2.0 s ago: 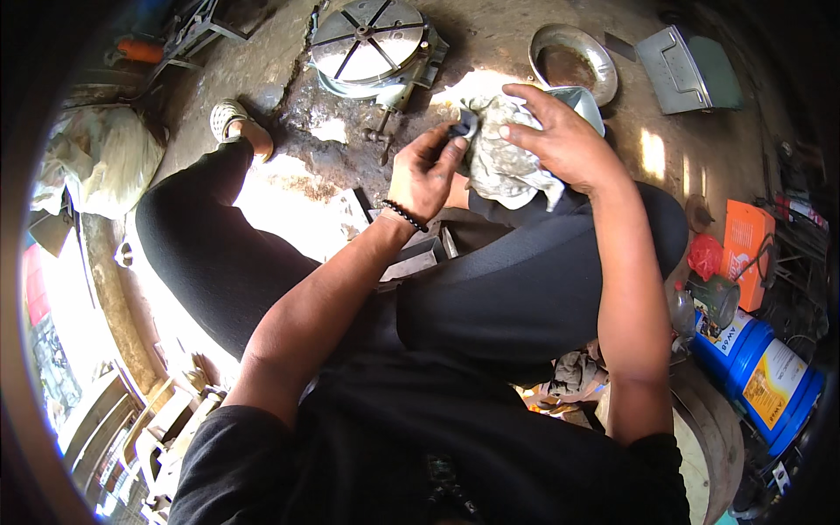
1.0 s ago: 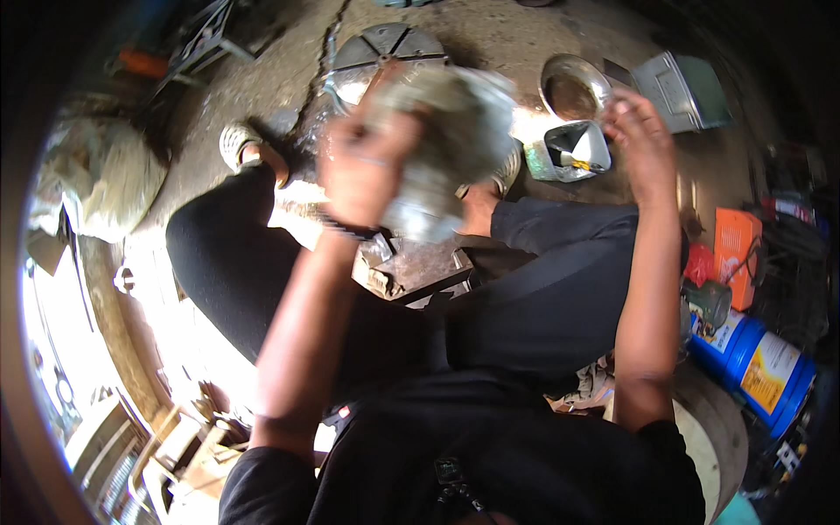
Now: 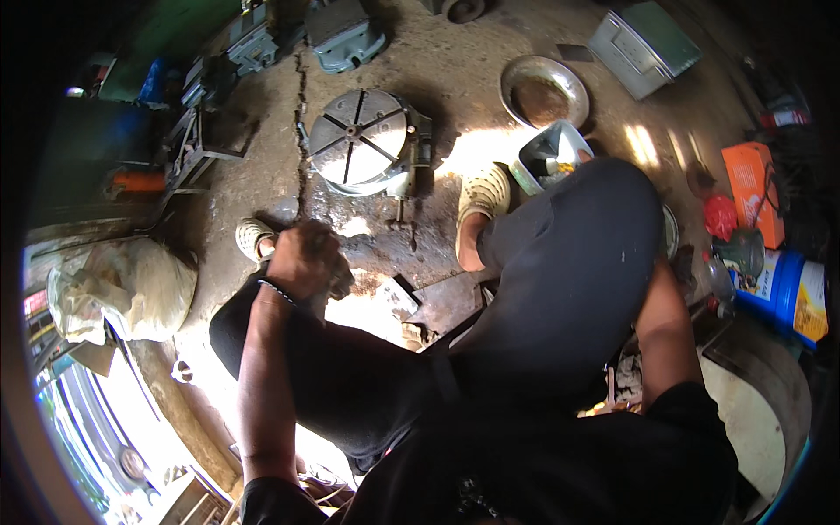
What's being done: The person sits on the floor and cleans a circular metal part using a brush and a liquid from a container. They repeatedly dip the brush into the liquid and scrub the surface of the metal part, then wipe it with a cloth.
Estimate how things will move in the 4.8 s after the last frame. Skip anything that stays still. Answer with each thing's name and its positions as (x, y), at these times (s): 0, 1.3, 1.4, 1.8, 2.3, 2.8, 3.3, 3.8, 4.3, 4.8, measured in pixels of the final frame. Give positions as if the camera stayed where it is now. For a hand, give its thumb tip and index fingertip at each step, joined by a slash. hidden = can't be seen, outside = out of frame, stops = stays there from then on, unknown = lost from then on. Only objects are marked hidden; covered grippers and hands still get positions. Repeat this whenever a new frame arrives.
paintbrush with yellow and black handle: (562, 167) (557, 153) (567, 152) (587, 156) (607, 160) (620, 153) (587, 170) (588, 169) (615, 179) (622, 181)
open rectangular tin container: (551, 155) (548, 139) (550, 137) (553, 131) (550, 129) (549, 130) (552, 135) (553, 134) (554, 136) (556, 141)
left hand: (335, 245)/(335, 243) (548, 210)/(507, 159) (549, 204)/(511, 158) (542, 196)/(520, 146) (526, 196)/(510, 144) (526, 193)/(513, 140) (548, 185)/(539, 130) (540, 172)/(531, 117) (538, 166)/(529, 118) (534, 171)/(525, 124)
right hand: (583, 184)/(591, 175) (559, 155)/(562, 149) (572, 153)/(574, 146) (592, 159)/(595, 151) (611, 161)/(614, 156) (625, 151)/(627, 146) (600, 181)/(589, 168) (601, 182)/(593, 171) (624, 186)/(615, 170) (635, 179)/(632, 172)

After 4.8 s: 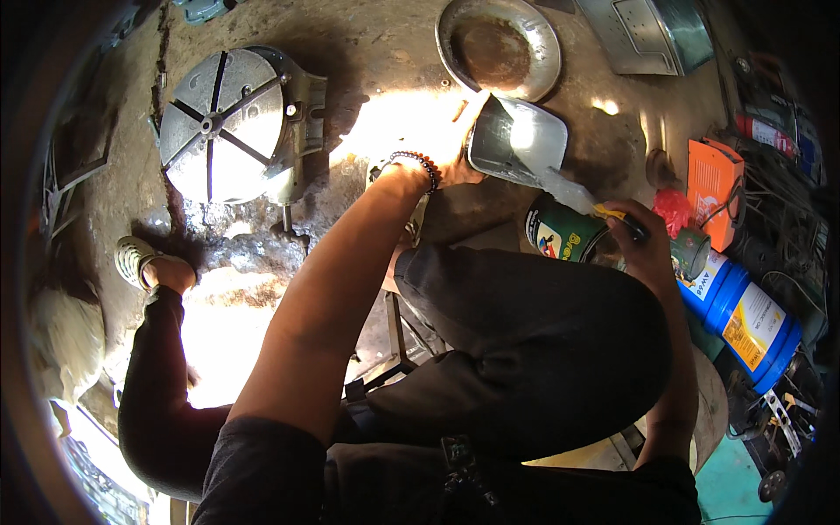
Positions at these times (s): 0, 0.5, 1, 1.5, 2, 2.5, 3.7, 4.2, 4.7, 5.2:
paintbrush with yellow and black handle: (591, 206) (600, 179) (645, 179) (764, 126) (304, 209) (273, 201) (273, 192) (330, 172) (357, 178) (288, 180)
left hand: (472, 171)/(470, 100) (481, 164)/(482, 92) (479, 176)/(479, 99) (162, 298)/(130, 232) unknown
right hand: (611, 219)/(610, 206) (626, 162)/(625, 177) (677, 182)/(668, 197) (794, 183)/(772, 143) (311, 219)/(314, 196) (264, 199)/(276, 195) (264, 197)/(273, 192) (320, 170)/(331, 167) (348, 172)/(359, 174) (282, 180)/(289, 181)

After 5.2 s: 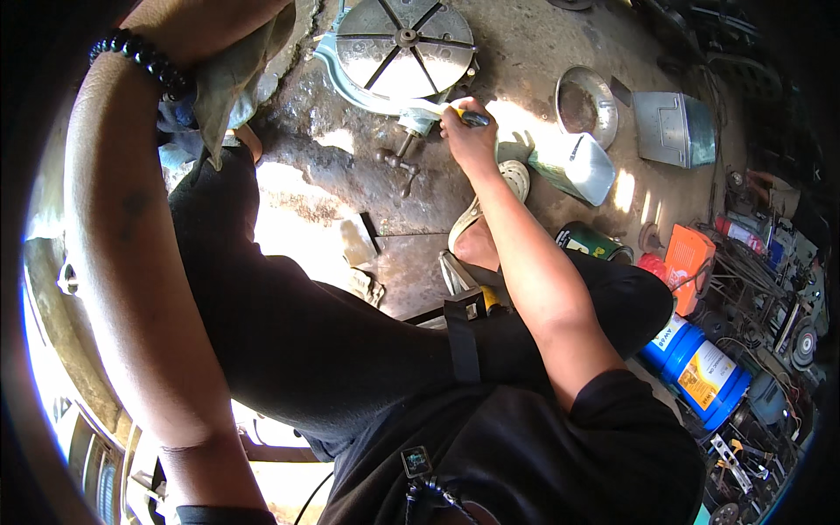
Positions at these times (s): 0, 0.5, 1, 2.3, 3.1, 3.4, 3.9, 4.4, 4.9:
dirty white cloth rag: (234, 81) (242, 81) (225, 90) (265, 87) (225, 103) (201, 106) (202, 109) stops
paintbrush with yellow and black handle: (449, 113) (459, 137) (478, 138) (465, 117) (473, 115) (463, 117) (471, 126) (467, 122) (465, 110)
left hand: outside outside outside (198, 244)/(184, 226) (214, 238)/(199, 218) (221, 234)/(203, 214) (219, 236)/(202, 215) stops
right hand: (445, 110)/(448, 115) (458, 132)/(464, 139) (476, 133)/(480, 138) (465, 123)/(469, 114) (469, 120)/(479, 113) (457, 122)/(466, 121) (468, 128)/(475, 122) (460, 129)/(468, 123) (461, 113)/(467, 110)

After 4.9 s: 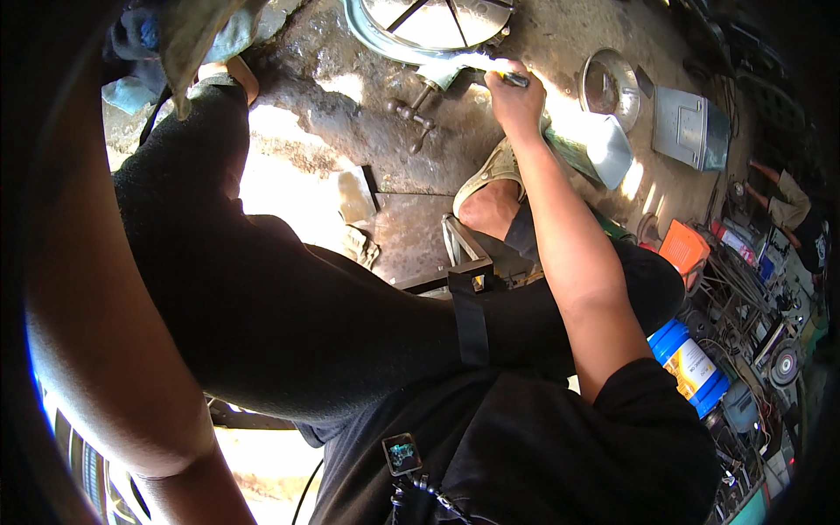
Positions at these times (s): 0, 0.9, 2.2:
dirty white cloth rag: (197, 39) (167, 27) (191, 32)
paintbrush with yellow and black handle: (496, 70) (513, 89) (485, 94)
left hand: (202, 183)/(180, 153) (205, 20)/outside outside
right hand: (491, 71)/(497, 70) (509, 92)/(514, 88) (481, 97)/(485, 91)

